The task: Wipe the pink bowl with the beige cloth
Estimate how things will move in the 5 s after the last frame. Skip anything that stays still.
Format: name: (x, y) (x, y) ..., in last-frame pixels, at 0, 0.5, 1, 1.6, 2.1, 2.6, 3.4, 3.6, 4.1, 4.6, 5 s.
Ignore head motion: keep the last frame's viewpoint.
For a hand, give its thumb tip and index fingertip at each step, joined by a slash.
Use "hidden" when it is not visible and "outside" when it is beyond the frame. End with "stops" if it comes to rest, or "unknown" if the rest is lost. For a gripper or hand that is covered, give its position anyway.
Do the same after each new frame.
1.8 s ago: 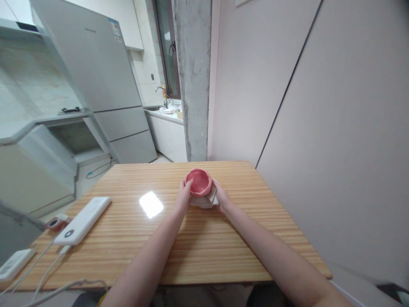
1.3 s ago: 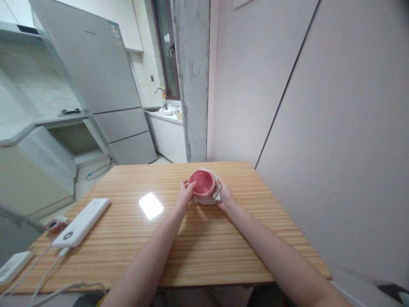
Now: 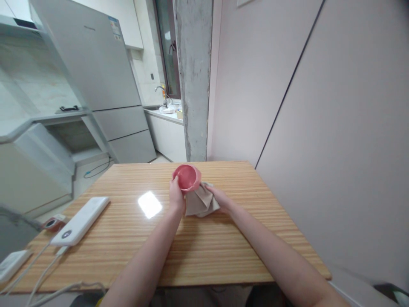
pink bowl: (187, 178) (203, 177) (245, 170) (247, 170) stops
beige cloth: (201, 203) (204, 211) (203, 203) (202, 202) (198, 197) (193, 193) (195, 190) (196, 191) (195, 192) (200, 189) (199, 190)
left hand: (178, 176)/(180, 174) (194, 175)/(194, 175) (213, 218)/(211, 207) (213, 205)/(215, 206) (180, 178)/(181, 178) (162, 183)/(161, 177) (173, 191)/(173, 191) (172, 193)/(173, 194) (170, 191)/(162, 176) (196, 191)/(196, 184) (178, 190)/(173, 193)
right hand: (203, 185)/(198, 190) (202, 190)/(207, 182) (239, 176)/(245, 174) (238, 172)/(249, 165) (214, 205)/(212, 202) (222, 181)/(223, 176) (223, 187)/(222, 187) (224, 184)/(224, 186) (221, 186)/(219, 175) (207, 194)/(211, 182) (209, 192)/(213, 182)

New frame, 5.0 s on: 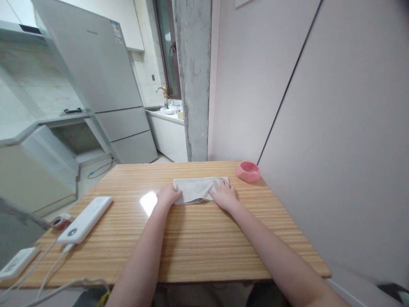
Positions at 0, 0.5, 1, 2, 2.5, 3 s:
beige cloth: (200, 189) (196, 184) (202, 190) (270, 214) stops
left hand: (179, 190)/(175, 192) (201, 188)/(205, 186) (198, 182)/(200, 185) unknown
right hand: (210, 191)/(214, 181) (207, 196)/(206, 187) (203, 193)/(202, 188) (192, 190)/(189, 189) (193, 191)/(190, 190) (215, 174)/(219, 168)

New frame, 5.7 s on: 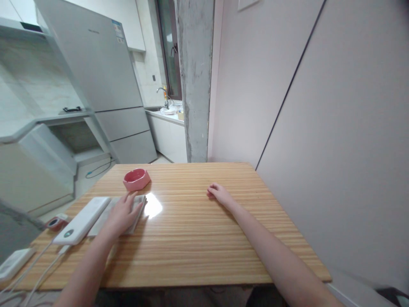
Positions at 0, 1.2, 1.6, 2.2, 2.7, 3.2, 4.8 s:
pink bowl: (137, 179) (137, 179) (136, 177) (205, 186) (204, 189) (203, 189) (201, 177)
beige cloth: (118, 217) (115, 216) (115, 216) (115, 216) (124, 216) (158, 211) (209, 185)
right hand: (204, 188)/(209, 191) (205, 186)/(203, 183) (212, 178)/(211, 180) (211, 181)/(211, 176) (211, 185)/(211, 179) (208, 184)/(210, 173) (203, 192)/(199, 192)

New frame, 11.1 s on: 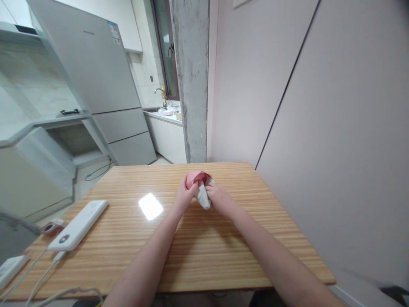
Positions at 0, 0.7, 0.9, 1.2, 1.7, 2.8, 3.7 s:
pink bowl: hidden (200, 178) (196, 180) (199, 180) (202, 188) (200, 178) (201, 192)
beige cloth: (203, 194) (204, 192) (200, 195) (201, 192) (226, 170) (209, 186) (208, 187)
right hand: (203, 196)/(199, 196) (203, 198)/(199, 195) (205, 198)/(197, 196) (202, 196)/(196, 193) (220, 181)/(218, 166) (208, 194)/(204, 188) (207, 193)/(203, 187)

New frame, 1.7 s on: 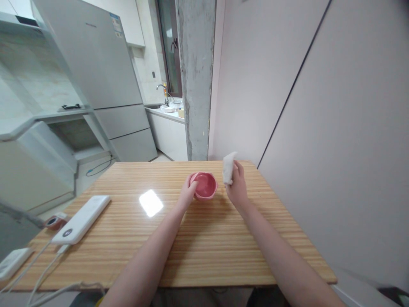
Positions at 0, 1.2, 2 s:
pink bowl: (204, 186) (203, 176) (203, 190)
beige cloth: (229, 168) (212, 184) (211, 185)
right hand: (223, 179)/(221, 164) (211, 192)/(206, 186) (209, 191)/(206, 185)

